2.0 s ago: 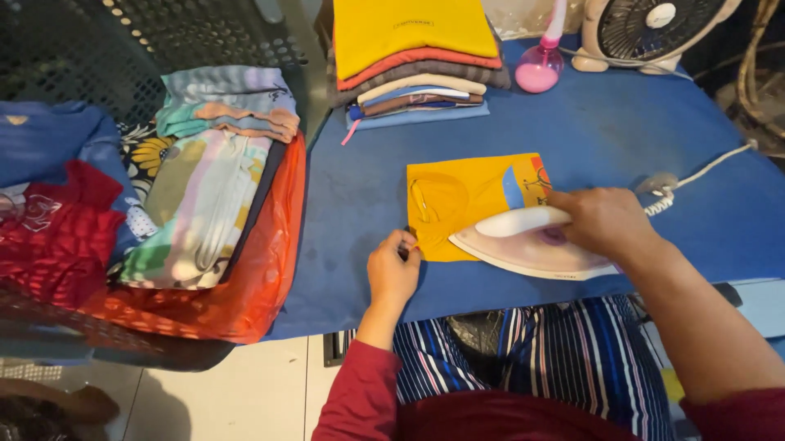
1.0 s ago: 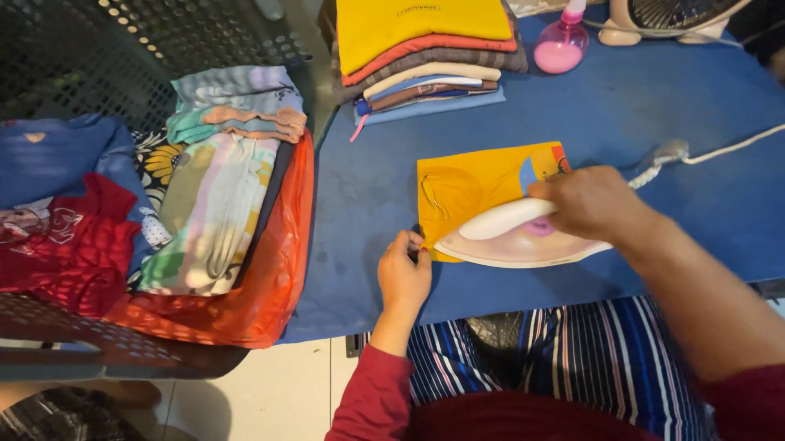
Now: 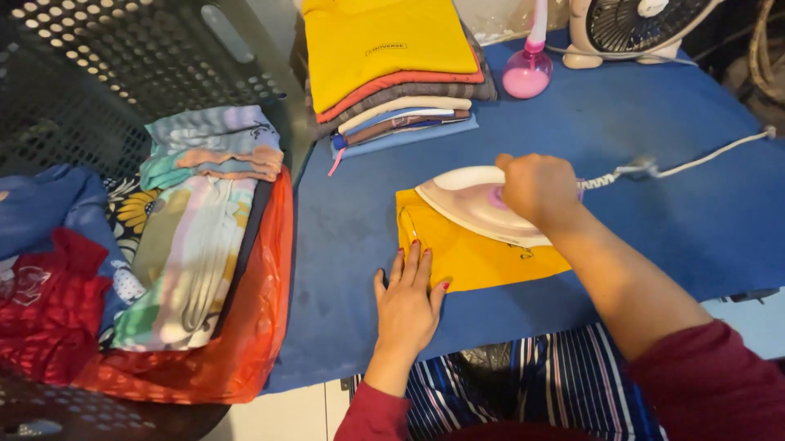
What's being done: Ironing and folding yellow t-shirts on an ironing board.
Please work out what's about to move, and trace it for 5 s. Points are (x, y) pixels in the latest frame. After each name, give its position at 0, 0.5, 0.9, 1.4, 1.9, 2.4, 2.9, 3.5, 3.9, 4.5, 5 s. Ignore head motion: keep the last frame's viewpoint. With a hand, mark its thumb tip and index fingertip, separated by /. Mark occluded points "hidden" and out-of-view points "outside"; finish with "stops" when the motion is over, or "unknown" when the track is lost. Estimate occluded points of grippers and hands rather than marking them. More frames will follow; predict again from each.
white and pink clothes iron: (491, 205) (465, 197) (455, 185) (501, 227) (486, 231) (497, 242) (553, 196) (568, 190) (574, 258) (603, 253) (724, 79)
left hand: (445, 280)/(429, 251) (432, 276)/(424, 249) (432, 276)/(422, 249) (429, 274)/(418, 249) (428, 278)/(415, 252) (431, 232)/(412, 206) (505, 238)/(487, 205) (508, 238)/(489, 207) (446, 210)/(447, 190) (482, 225)/(475, 205) (577, 223)/(553, 184)
right hand: (509, 192)/(503, 170) (479, 179)/(468, 160) (466, 166)/(462, 150) (520, 214)/(516, 196) (505, 207)/(492, 188) (511, 228)/(504, 205) (573, 175)/(569, 170) (594, 160)/(589, 160) (582, 245)/(580, 213) (622, 236)/(606, 212) (733, 106)/(751, 103)

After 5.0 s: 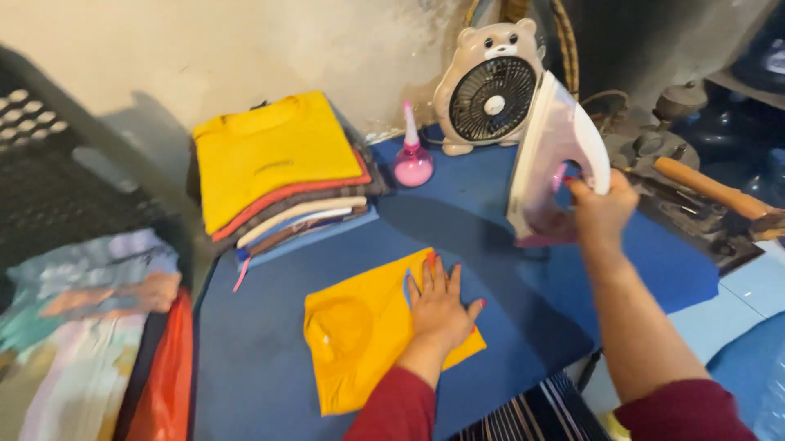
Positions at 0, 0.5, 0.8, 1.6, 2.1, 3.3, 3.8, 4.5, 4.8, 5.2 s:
white and pink clothes iron: (556, 165) (506, 151) (504, 157) (504, 169) stops
yellow t-shirt with bicycle print: (386, 331) (386, 331) (386, 331) (391, 331) (394, 382) outside outside (419, 416) (421, 407) (358, 327)
left hand: (481, 299)/(454, 264) (485, 309)/(461, 269) (484, 306)/(461, 271) (490, 422)/(502, 424) (397, 409)/(427, 387) outside/(398, 411) outside/(416, 413) unknown
right hand: (570, 183)/(582, 180) (517, 177)/(523, 177) (509, 186)/(532, 177) (437, 302)/(453, 286) (444, 376)/(445, 345) outside (483, 428)/(460, 399) (517, 313)/(465, 311) (519, 308)/(489, 324) (436, 288)/(421, 255)

